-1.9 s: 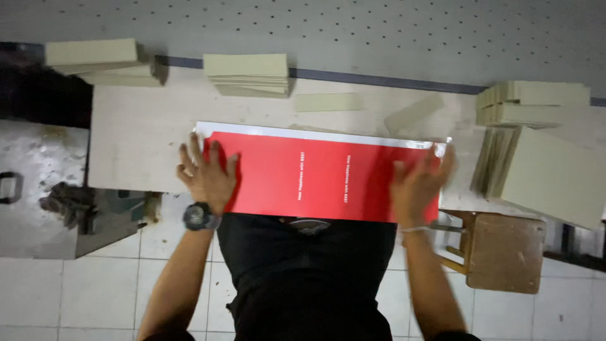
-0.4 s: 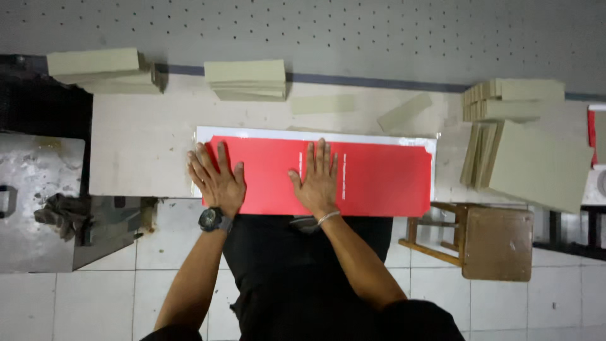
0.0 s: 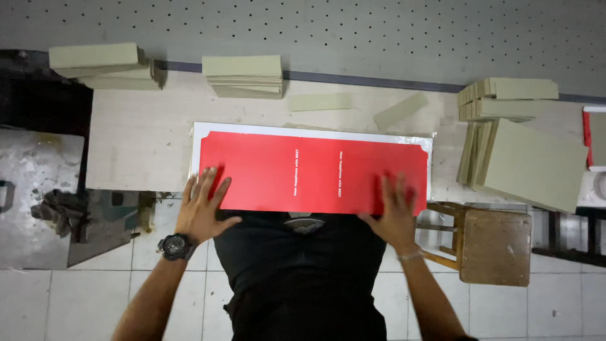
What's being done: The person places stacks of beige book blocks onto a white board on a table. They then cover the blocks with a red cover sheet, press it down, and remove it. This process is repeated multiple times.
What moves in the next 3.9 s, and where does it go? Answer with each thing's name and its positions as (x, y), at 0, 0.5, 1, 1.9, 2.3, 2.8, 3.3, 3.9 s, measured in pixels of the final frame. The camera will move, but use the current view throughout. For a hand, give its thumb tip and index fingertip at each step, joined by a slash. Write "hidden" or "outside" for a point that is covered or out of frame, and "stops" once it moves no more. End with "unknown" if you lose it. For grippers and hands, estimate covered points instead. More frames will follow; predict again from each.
red cover sheet lined with boards: (314, 174) (318, 170) outside stops
narrow beige cardboard strip: (320, 101) (320, 101) (320, 101) (332, 96) (299, 172) (308, 175) (310, 186) (310, 179)
narrow beige cardboard strip: (401, 111) (401, 111) (401, 111) (408, 105) (355, 170) (328, 187) (327, 187) (327, 178)
left hand: (244, 217)/(232, 178) (193, 169)/(193, 161) outside (320, 112)/(316, 91) (295, 173)/(296, 180) (315, 191)/(309, 191) (320, 190)/(316, 159) (314, 177)/(311, 149)
right hand: (355, 214)/(383, 176) (439, 181)/(452, 166) outside (418, 117)/(418, 110) (362, 179)/(367, 172) (330, 191)/(336, 188) (328, 192)/(331, 182) (321, 179)/(325, 160)

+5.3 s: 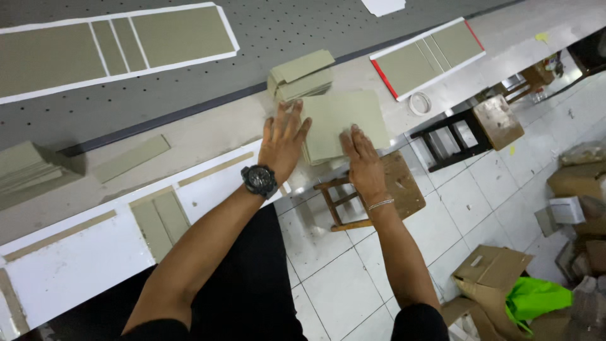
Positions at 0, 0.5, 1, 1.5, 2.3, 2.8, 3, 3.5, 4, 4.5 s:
large beige cardboard panel: (346, 123) (474, 191) (356, 221) (251, 202) (227, 198) (212, 200) (212, 200) (211, 199) (232, 196) (232, 196)
large beige cardboard panel: hidden (343, 124) (331, 131) (73, 226) (57, 282) (60, 276) (61, 274) (71, 269) (73, 268) (78, 266)
left hand: (301, 141)/(309, 119) (345, 169)/(340, 132) (319, 136)/(331, 135) (68, 270)/(101, 244) (75, 316)/(90, 292) (75, 315)/(94, 288) (76, 311)/(95, 284) (90, 300)/(98, 280) (159, 239)/(143, 214) (168, 233)/(148, 203)
right hand: (356, 155)/(342, 132) (454, 211)/(458, 217) (356, 248)/(365, 247) (263, 227)/(268, 215) (249, 220)/(255, 226) (135, 254)/(132, 231) (124, 257)/(117, 225) (144, 230)/(129, 203) (207, 206)/(208, 183) (205, 208)/(205, 182)

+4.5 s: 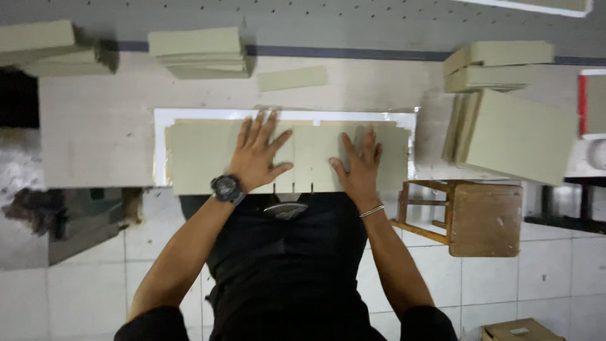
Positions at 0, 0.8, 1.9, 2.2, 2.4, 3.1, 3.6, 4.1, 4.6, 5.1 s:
left hand: (295, 166)/(292, 131) (247, 148)/(235, 119) (249, 144)/(241, 119) (248, 143)/(246, 124) (247, 142)/(245, 125) (247, 145)/(243, 129) (250, 145)/(260, 133) (251, 145)/(253, 134) (244, 143)/(245, 134) (236, 143)/(236, 136)
right hand: (331, 158)/(343, 134) (339, 147)/(357, 119) (342, 142)/(376, 114) (341, 141)/(373, 114) (338, 140)/(371, 113) (340, 143)/(372, 116) (317, 161)/(330, 135) (305, 138)/(322, 107) (154, 8)/outside (85, 1)/outside

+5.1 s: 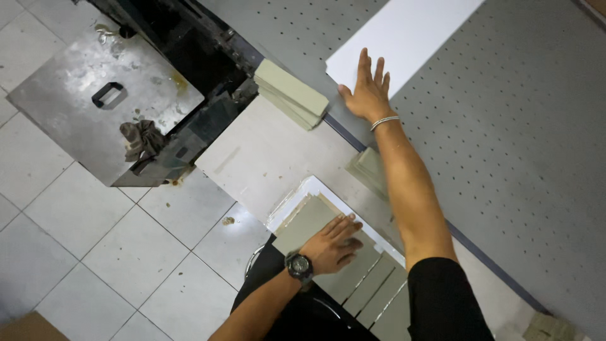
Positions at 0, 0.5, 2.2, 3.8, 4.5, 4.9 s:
red cover sheet with white back: (407, 33) (420, 44) (504, 72) (398, 331) (383, 303) (378, 294)
left hand: (357, 253)/(360, 247) (355, 251)/(358, 244) (359, 253)/(366, 235) (305, 227)/(310, 216) (298, 208)/(311, 193) (297, 205)/(309, 192)
right hand: (341, 86)/(366, 50) (329, 108)/(354, 74) (434, 123)/(449, 103) outside outside outside

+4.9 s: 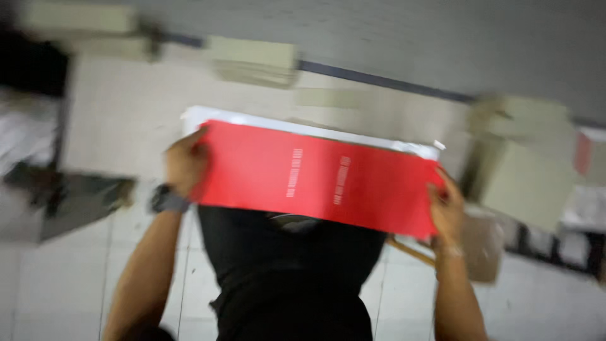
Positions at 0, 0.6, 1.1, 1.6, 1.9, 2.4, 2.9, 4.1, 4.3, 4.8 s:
red cover sheet with white back: (319, 177) (323, 178) (320, 177) (322, 174) (322, 175) (320, 176) (318, 177) outside stops
left hand: (203, 146)/(207, 127) (205, 144)/(208, 128) (209, 145)/(207, 128) (242, 151)/(214, 125) (240, 151)/(226, 127) (240, 151)/(226, 127) (239, 154)/(226, 129) outside outside (295, 126)/(299, 114)
right hand: (431, 185)/(438, 170) (425, 180)/(431, 164) (420, 177)/(427, 162) (258, 161)/(280, 133) (335, 167)/(361, 147) (300, 167)/(324, 143) (296, 176)/(321, 146) (599, 32)/outside (458, 64)/(477, 44) (333, 104)/(333, 86)

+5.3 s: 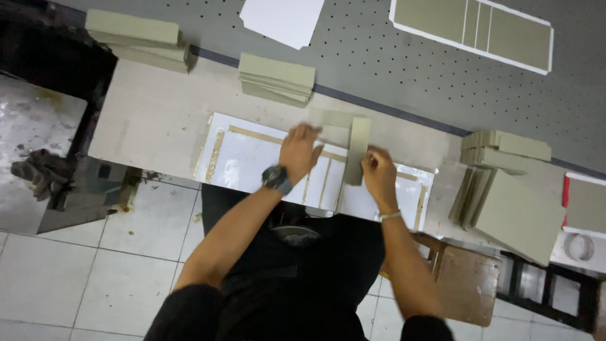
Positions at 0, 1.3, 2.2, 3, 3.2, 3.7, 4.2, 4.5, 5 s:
narrow beige cardboard strip: (357, 152) (333, 197) (334, 191) stops
narrow beige cardboard strip: (327, 134) (315, 196) (320, 187) stops
large beige cardboard panel: (519, 216) (519, 216) (519, 216) (527, 226) (605, 276) (542, 335) (394, 222) (380, 204) (382, 198)
large beige cardboard panel: hidden hidden hidden hidden (531, 224) (531, 223) (356, 161) (268, 175) (261, 171)
left hand: (323, 144)/(322, 129) (308, 203)/(299, 206) (328, 193)/(326, 161) (480, 201)/(500, 193) (507, 228)/(521, 204) (512, 230)/(532, 222) (331, 184)/(357, 181) (244, 201)/(268, 196) (241, 201)/(264, 194)
right hand: (364, 155)/(365, 152) (329, 202)/(336, 188) (338, 192)/(351, 175) (511, 255)/(520, 241) (599, 307)/outside outside (404, 257)/(412, 255) (381, 230)/(389, 226) (381, 225)/(384, 225)

